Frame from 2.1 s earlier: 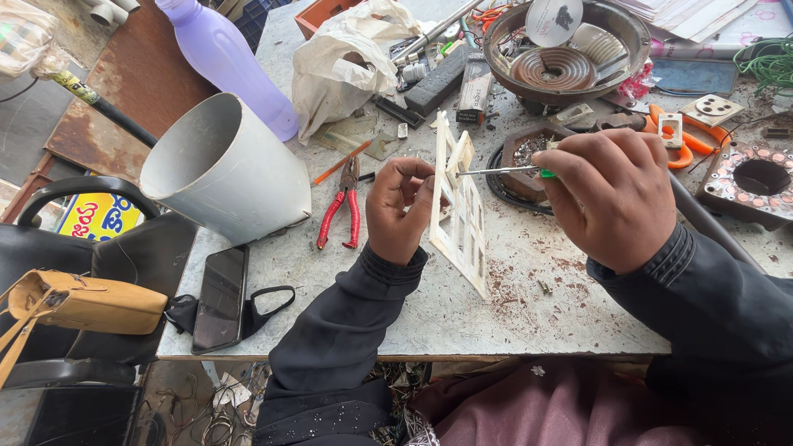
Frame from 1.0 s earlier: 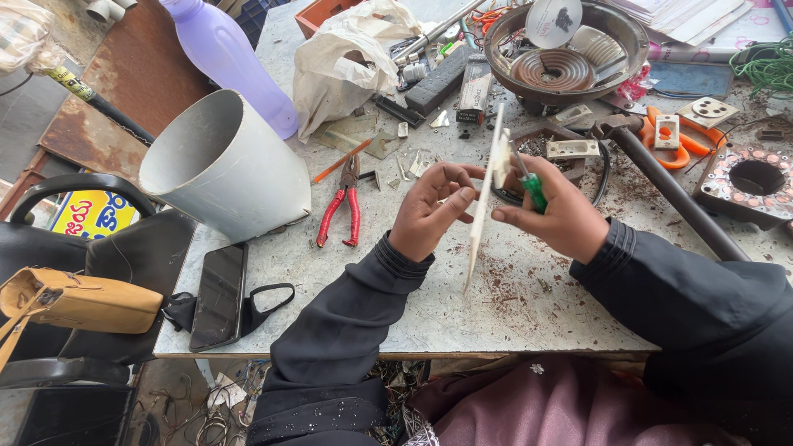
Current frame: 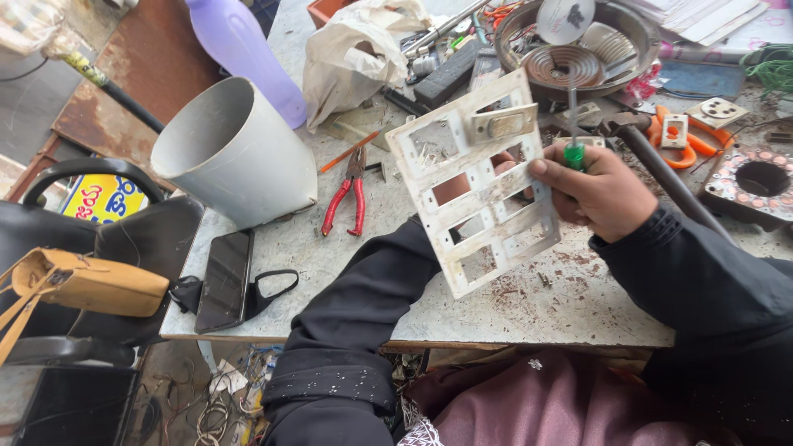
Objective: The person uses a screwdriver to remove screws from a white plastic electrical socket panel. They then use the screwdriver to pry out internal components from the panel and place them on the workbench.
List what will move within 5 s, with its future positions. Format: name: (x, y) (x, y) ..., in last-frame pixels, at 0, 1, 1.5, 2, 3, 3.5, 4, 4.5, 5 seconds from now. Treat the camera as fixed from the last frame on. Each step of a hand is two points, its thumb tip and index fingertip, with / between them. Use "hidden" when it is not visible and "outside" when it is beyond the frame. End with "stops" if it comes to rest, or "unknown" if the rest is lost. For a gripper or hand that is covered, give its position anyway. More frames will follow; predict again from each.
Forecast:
green-handled screwdriver: (574, 142) (560, 160) (552, 187) (554, 171) (571, 157) (571, 159) (575, 157) (587, 155) (631, 112)
white plastic socket panel: (477, 183) (502, 196) (508, 204) (503, 218) (455, 198) (453, 199) (391, 142) (420, 153) (459, 341)
white rectangular switch module: (504, 124) (517, 143) (539, 214) (561, 284) stops
left hand: (508, 180)/(512, 160) (465, 163)/(475, 144) (468, 167)/(473, 148) (447, 152)/(415, 117) (517, 258)/(537, 199) (494, 249)/(499, 201) (397, 144)/(402, 121) (356, 134)/(350, 132) (453, 240)/(457, 250)
right hand: (540, 166)/(536, 179) (528, 179)/(545, 121) (526, 179)/(534, 154) (533, 174)/(525, 160) (540, 160)/(537, 149) (540, 161)/(536, 150) (543, 160)/(538, 148) (547, 150)/(556, 100) (589, 114)/(586, 92)

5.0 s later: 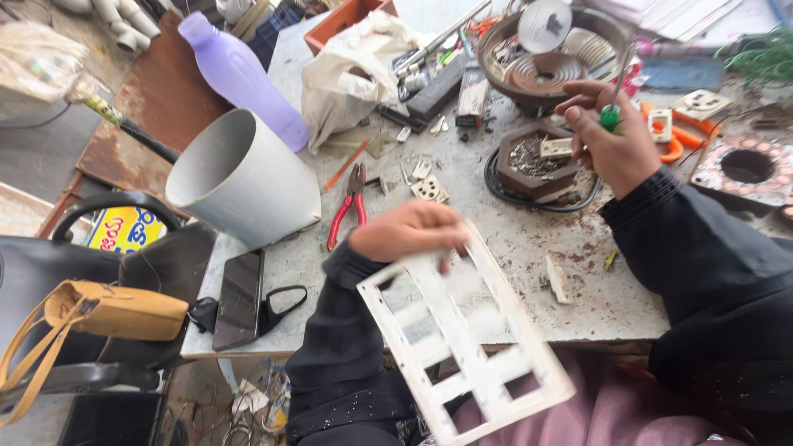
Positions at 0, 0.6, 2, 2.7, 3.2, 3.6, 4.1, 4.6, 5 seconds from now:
green-handled screwdriver: (613, 108) (622, 102) (616, 107) (612, 112) (687, 65) (728, 50) (705, 53) (713, 49) (689, 54)
white rectangular switch housing: (556, 147) (556, 147) (556, 147) (556, 147) (556, 147) (556, 147) (576, 133) hidden hidden
left hand: (453, 241)/(458, 251) (432, 166)/(431, 157) (386, 113)/(376, 109) (410, 147)/(405, 139) (527, 201)/(538, 195) (475, 128)/(472, 88) (564, 147)/(568, 121) (470, 111)/(485, 79) (529, 255)/(558, 225)
right hand: (573, 113)/(569, 92) (587, 104)/(584, 88) (579, 109)/(575, 91) (574, 116)/(570, 100) (641, 69)/(637, 56) (685, 39)/(675, 42) (653, 52)/(646, 46) (659, 49)/(652, 42) (641, 53)/(633, 47)

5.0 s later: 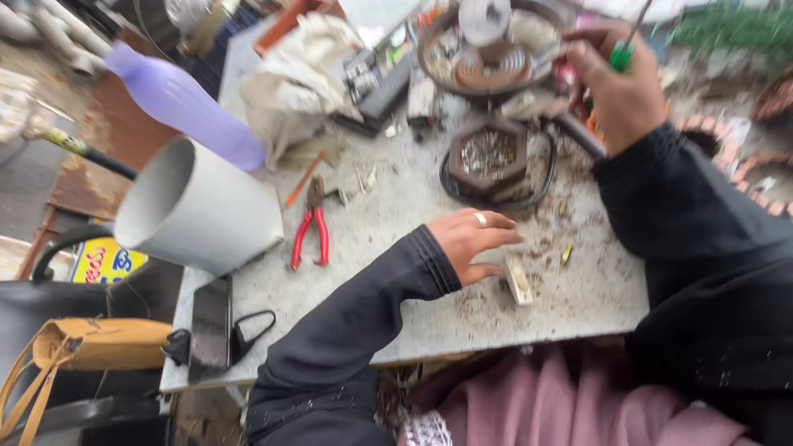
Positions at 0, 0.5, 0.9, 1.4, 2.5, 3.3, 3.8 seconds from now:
green-handled screwdriver: (627, 47) (561, 112) (515, 180) (509, 299) (519, 165) (512, 177) (484, 188)
white rectangular switch module: (518, 280) (496, 227) (457, 204) (441, 204) (456, 197) (457, 204) (458, 210)
left hand: (488, 266)/(515, 234) (485, 241)/(485, 228) (445, 206)/(446, 190) (433, 203)/(442, 181) (465, 215)/(460, 177) (464, 214)/(466, 188) (444, 207)/(468, 204)
right hand: (577, 49)/(570, 42) (523, 129)/(512, 129) (491, 209)/(483, 196) (515, 326)/(500, 340) (485, 190)/(471, 185) (484, 202)/(476, 191) (475, 215)/(471, 187)

